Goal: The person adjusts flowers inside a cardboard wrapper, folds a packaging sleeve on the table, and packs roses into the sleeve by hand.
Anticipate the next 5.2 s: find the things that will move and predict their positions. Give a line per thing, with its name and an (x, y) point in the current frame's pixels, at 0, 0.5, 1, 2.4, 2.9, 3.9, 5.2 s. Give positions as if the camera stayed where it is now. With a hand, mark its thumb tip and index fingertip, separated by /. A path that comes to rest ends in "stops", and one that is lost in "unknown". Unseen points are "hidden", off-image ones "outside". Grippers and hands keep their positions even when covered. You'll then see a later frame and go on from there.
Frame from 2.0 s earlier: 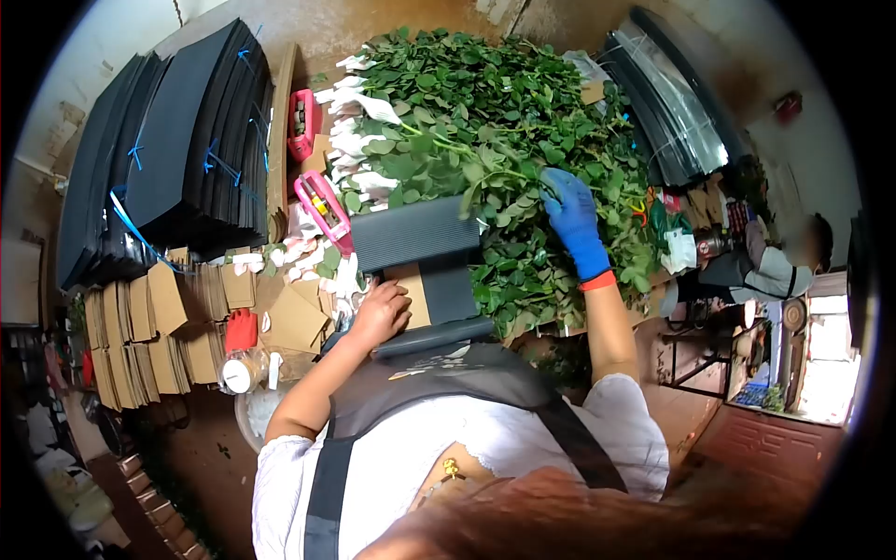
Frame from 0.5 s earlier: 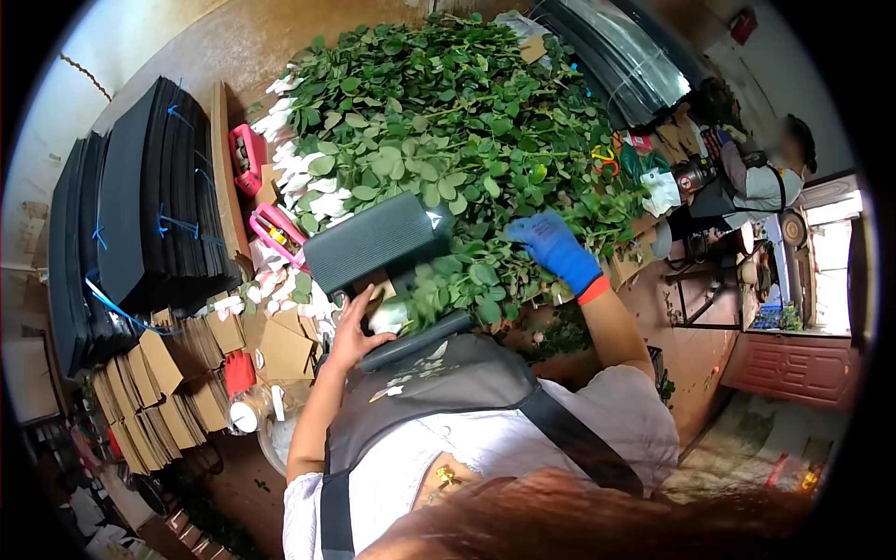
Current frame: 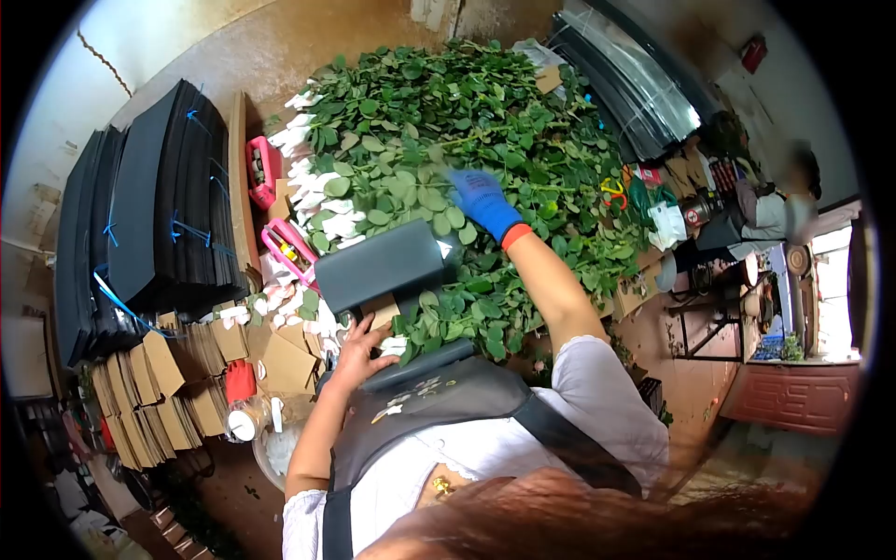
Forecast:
leafy rose with netted bud: hidden (427, 110) (443, 275) (460, 289) (460, 305) (460, 305) hidden
leafy rose with netted bud: hidden hidden hidden hidden hidden (491, 121) (432, 293)
left hand: (397, 361)/(389, 331) (397, 361)/(391, 336) (389, 348)/(380, 326) (379, 331)/(362, 305) (385, 330)/(377, 308) (382, 328)/(374, 307) (355, 315)/(361, 319)
right hand: (456, 184)/(449, 168) (450, 120)/(446, 107) (492, 247)/(476, 240) (536, 259)/(521, 250) (483, 170)/(481, 159) (532, 136)/(530, 121) (402, 304)/(412, 292)

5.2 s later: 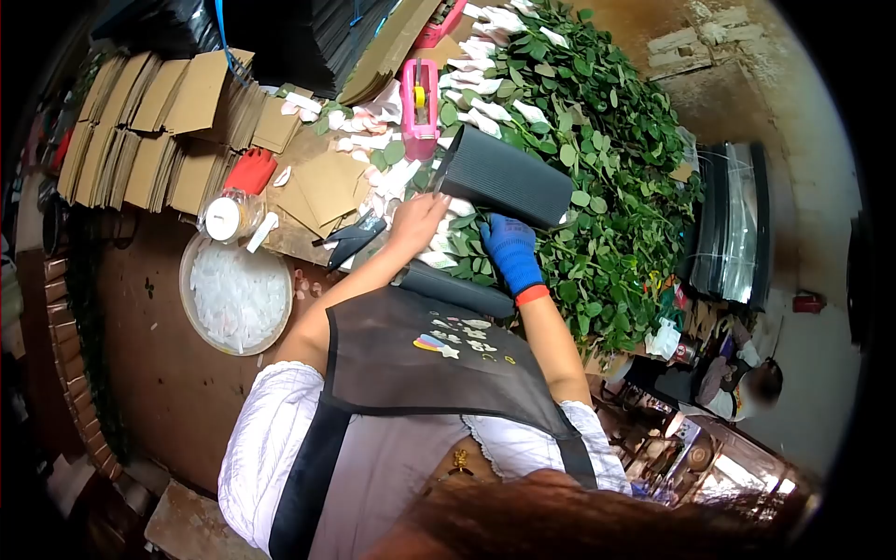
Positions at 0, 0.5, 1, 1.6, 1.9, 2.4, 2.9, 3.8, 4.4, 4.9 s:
left hand: (445, 201)/(440, 208) (442, 208)/(427, 216) (420, 215)/(405, 220) (418, 233)/(401, 235) (434, 236)/(422, 243) (414, 224)/(417, 237) (424, 259)/(411, 251) (354, 249)/(340, 240) (436, 263)/(437, 213) (443, 243)/(438, 220)
right hand: (479, 226)/(491, 223) (476, 232)/(488, 220) (470, 241)/(488, 226) (465, 256)/(487, 232) (464, 260)/(486, 232) (463, 255)/(483, 230) (454, 269)/(457, 257) (454, 261)/(456, 262) (457, 251)/(456, 249) (454, 241)/(463, 240)

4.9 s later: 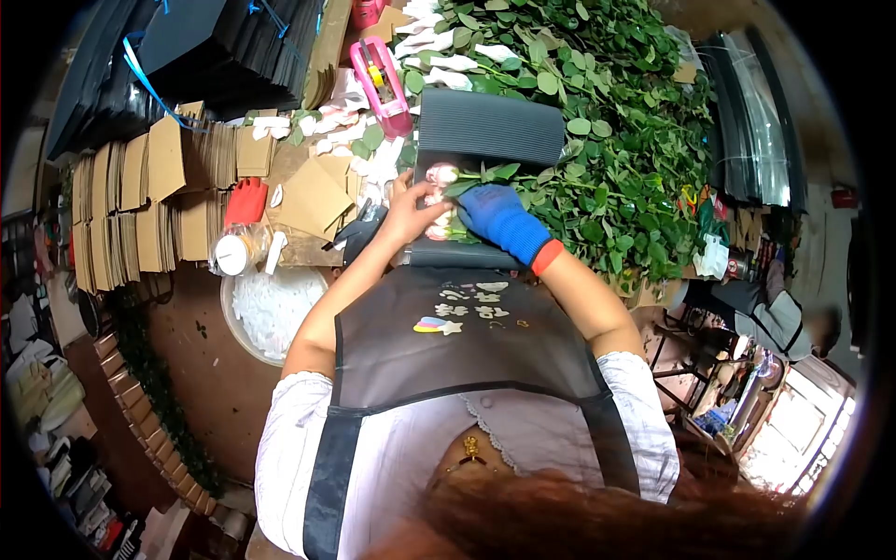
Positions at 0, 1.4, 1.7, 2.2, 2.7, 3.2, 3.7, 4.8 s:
black corrugated wrapping sleeve: (484, 160) (486, 159) (516, 186) (484, 196) (475, 199) (485, 192) (488, 183) (491, 212)
small brown cardboard piece: (316, 196) (316, 196) (316, 196) (316, 196) (316, 196) (307, 198) (316, 177) (464, 204)
left hand: (447, 211)/(435, 190) (445, 194)/(430, 176) (439, 191)/(426, 168) (465, 230)/(480, 186) (461, 231)/(482, 189) (459, 211)/(481, 188) (470, 220)/(485, 185) (445, 218)/(450, 206)
right hand: (456, 207)/(467, 203) (565, 140)/(557, 127) (563, 191)/(548, 168) (482, 237)/(479, 196) (462, 261)/(457, 234) (319, 217)/(310, 164) (326, 173)/(335, 163) (468, 223)/(477, 214)

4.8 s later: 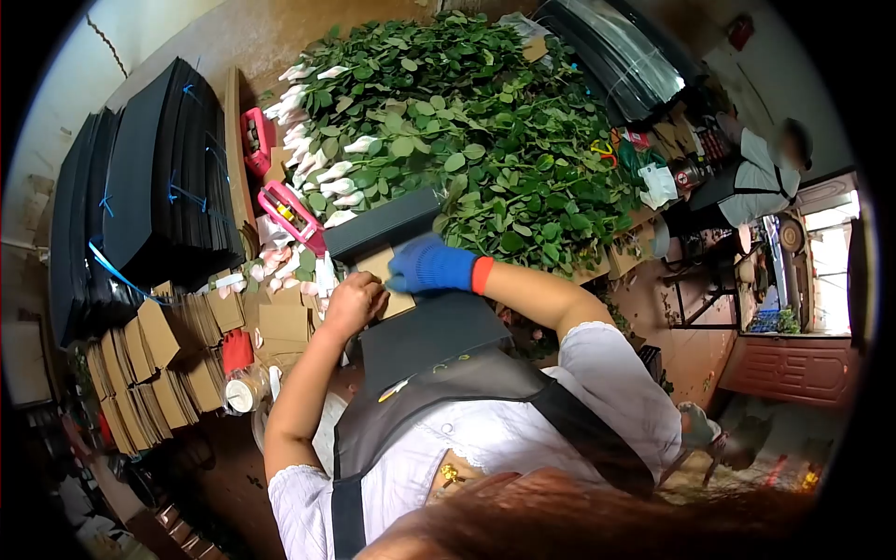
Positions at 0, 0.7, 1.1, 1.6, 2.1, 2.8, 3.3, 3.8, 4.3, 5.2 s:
black corrugated wrapping sleeve: (409, 274) (404, 266) (407, 269) (406, 266) (407, 265) (398, 256) stops
small brown cardboard piece: (384, 280) (388, 276) (388, 276) (386, 274) (385, 273) (379, 262) stops
leafy rose with netted bud: hidden (455, 134) (426, 132) (424, 99) stops
leafy rose with netted bud: hidden hidden hidden (393, 90) (437, 93) (468, 271) (468, 271) (468, 271) hidden hidden
leafy rose with netted bud: hidden hidden hidden hidden hidden (422, 165) (412, 198) (459, 252) (463, 256) hidden
leafy rose with netted bud: hidden hidden hidden hidden hidden hidden hidden (420, 171) (411, 151) (461, 253)
left hand: (382, 298)/(380, 287) (393, 308)/(396, 287) (390, 301)/(391, 287) (387, 297)/(388, 283) (387, 298)/(386, 285) (391, 308)/(389, 292) (391, 309)/(389, 290) (390, 305)/(388, 278) (388, 294)/(386, 283) (391, 287)/(385, 267)
right hand: (394, 293)/(403, 282) (481, 128)/(477, 108) (488, 126)/(457, 111) (460, 125)/(456, 120) (522, 127)/(518, 115) (464, 152)/(467, 148) (483, 164)/(477, 153) (499, 194)/(493, 184) (486, 142)/(473, 130) (459, 80)/(456, 57)

